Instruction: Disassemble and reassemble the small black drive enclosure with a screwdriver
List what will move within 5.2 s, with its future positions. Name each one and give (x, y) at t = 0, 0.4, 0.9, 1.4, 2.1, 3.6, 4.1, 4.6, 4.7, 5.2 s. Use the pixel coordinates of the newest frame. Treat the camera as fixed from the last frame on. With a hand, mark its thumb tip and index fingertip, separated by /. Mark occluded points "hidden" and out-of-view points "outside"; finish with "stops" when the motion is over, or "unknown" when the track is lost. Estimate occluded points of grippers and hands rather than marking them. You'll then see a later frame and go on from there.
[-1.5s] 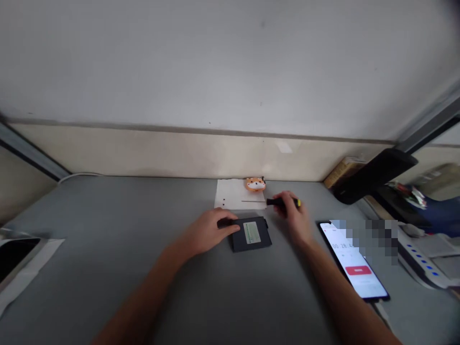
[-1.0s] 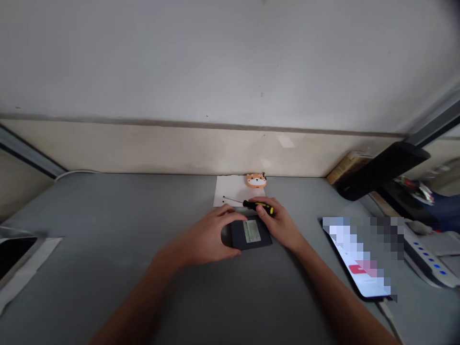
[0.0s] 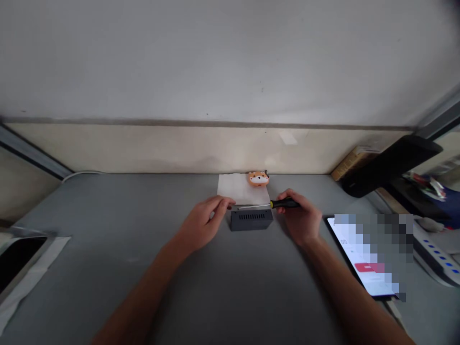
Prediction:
black and yellow screwdriver: (275, 204) (272, 206) (263, 198) (258, 203) (299, 205) (298, 206) (299, 206) (299, 206) (298, 206) (300, 202)
tiny black screw: hidden hidden hidden (227, 199) hidden hidden hidden hidden hidden (266, 206)
left hand: (227, 202)/(235, 207) (221, 210)/(234, 213) (216, 215)/(235, 215) (207, 204)/(223, 208) (239, 223)/(252, 222) (246, 226)/(262, 220) (246, 225)/(261, 218) stops
right hand: (288, 194)/(283, 199) (287, 193)/(278, 203) (268, 191)/(260, 197) (263, 196)/(254, 202) (313, 190)/(308, 201) (313, 194)/(308, 202) (313, 193)/(307, 203) (313, 193)/(308, 204) (314, 194)/(308, 204) (309, 191)/(302, 199)

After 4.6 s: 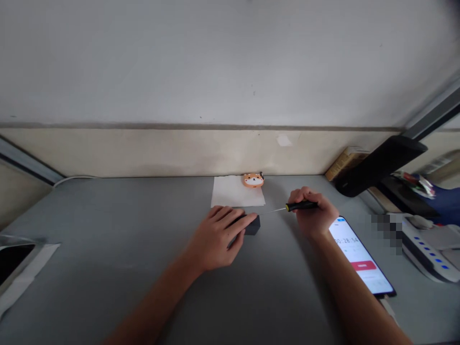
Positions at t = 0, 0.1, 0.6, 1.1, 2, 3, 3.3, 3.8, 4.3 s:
small black drive enclosure: (242, 224) (242, 224) (242, 224) (240, 219) (241, 228) (242, 231) (241, 231) (244, 231) (245, 234)
black and yellow screwdriver: (291, 206) (291, 207) (293, 203) (290, 206) (302, 203) (307, 203) (307, 202) (308, 202) (312, 200)
tiny black screw: hidden hidden (259, 207) (261, 213) (268, 209) (271, 210) (271, 208) (273, 207) (273, 205)
left hand: (241, 227)/(255, 217) (240, 226)/(256, 217) (239, 228)/(255, 216) (224, 219)/(225, 210) (227, 215)/(229, 216) (223, 249)/(237, 212) (223, 249)/(243, 217) (227, 247)/(246, 214) (227, 250)/(244, 217)
right hand: (305, 193)/(300, 204) (305, 194)/(300, 204) (301, 191)/(294, 199) (295, 196)/(290, 206) (309, 192)/(301, 201) (315, 193)/(306, 201) (316, 193)/(306, 201) (318, 192)/(309, 199) (323, 190)/(317, 198)

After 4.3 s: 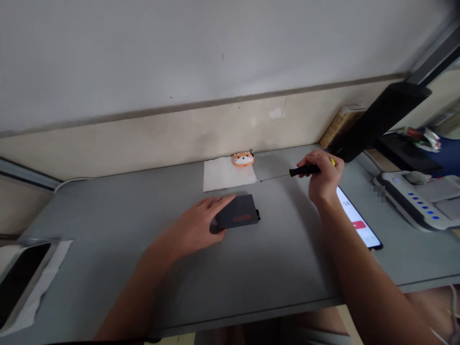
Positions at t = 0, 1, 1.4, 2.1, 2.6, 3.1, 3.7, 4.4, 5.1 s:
small black drive enclosure: (236, 212) (239, 214) (240, 213) (234, 204) stops
black and yellow screwdriver: (298, 171) (295, 172) (297, 171) (294, 172) (281, 178) (280, 178) (281, 178) (284, 176) (282, 174)
tiny black screw: (261, 181) (259, 181) (260, 181) (258, 182) (248, 191) (248, 192) hidden hidden hidden
left hand: (220, 228)/(234, 196) (223, 235)/(237, 203) (224, 233)/(236, 201) (217, 215)/(226, 203) (213, 200)/(222, 193) (223, 205)/(236, 190) (228, 208)/(247, 197) (227, 209)/(245, 194) (209, 207)/(218, 206)
right hand: (309, 159)/(303, 168) (306, 159)/(301, 169) (309, 157)/(303, 168) (313, 157)/(312, 164) (295, 161)/(297, 170) (292, 162)/(293, 169) (293, 161)/(294, 167) (296, 161)/(295, 166) (297, 160)/(296, 166)

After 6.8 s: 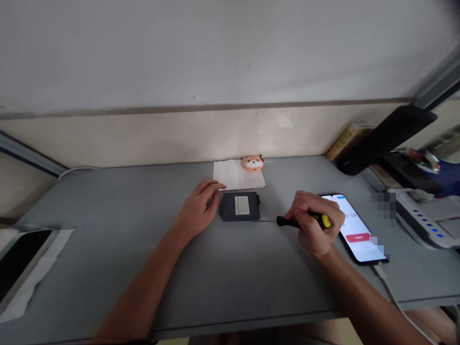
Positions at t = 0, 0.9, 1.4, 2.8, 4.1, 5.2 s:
black and yellow screwdriver: (293, 221) (261, 227) (263, 226) (264, 224) (263, 224) (276, 218)
left hand: (217, 192)/(227, 190) (218, 200)/(228, 202) (220, 204)/(229, 203) (215, 204)/(228, 204) (214, 201)/(227, 204) (219, 203)/(230, 207)
right hand: (295, 210)/(291, 228) (267, 215)/(259, 232) (268, 217)/(262, 232) (270, 210)/(264, 226) (267, 214)/(264, 228) (285, 202)/(278, 219)

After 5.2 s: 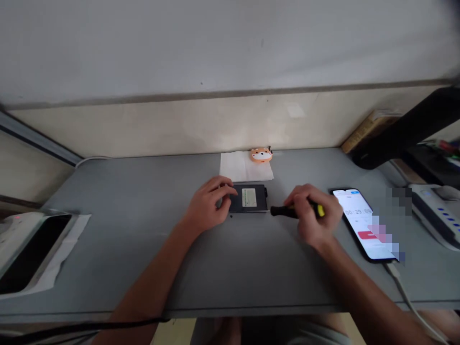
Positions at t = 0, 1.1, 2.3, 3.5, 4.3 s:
small black drive enclosure: (248, 197) (248, 198) (247, 196) (246, 196) (236, 206)
black and yellow screwdriver: (285, 211) (308, 211) (276, 207) (295, 187) (292, 191)
left hand: (225, 194)/(237, 198) (246, 206)/(255, 203) (231, 196)/(238, 201) (223, 174)/(223, 174) (232, 188)/(252, 190)
right hand: (295, 194)/(287, 211) (321, 192)/(309, 212) (288, 189)/(279, 206) (310, 172)/(302, 181) (310, 173)/(299, 188)

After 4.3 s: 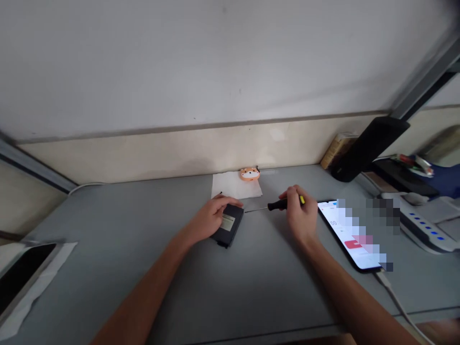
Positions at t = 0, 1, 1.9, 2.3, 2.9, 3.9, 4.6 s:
black and yellow screwdriver: (277, 205) (267, 221) (267, 221) (267, 220) (269, 219) (268, 221) (265, 223)
left hand: (223, 207)/(242, 208) (237, 209)/(244, 211) stops
right hand: (289, 188)/(282, 202) (275, 199)/(272, 217) (275, 197)/(271, 215) (275, 197)/(271, 214) (275, 195)/(273, 214) (275, 197)/(273, 216) (272, 199)/(270, 219)

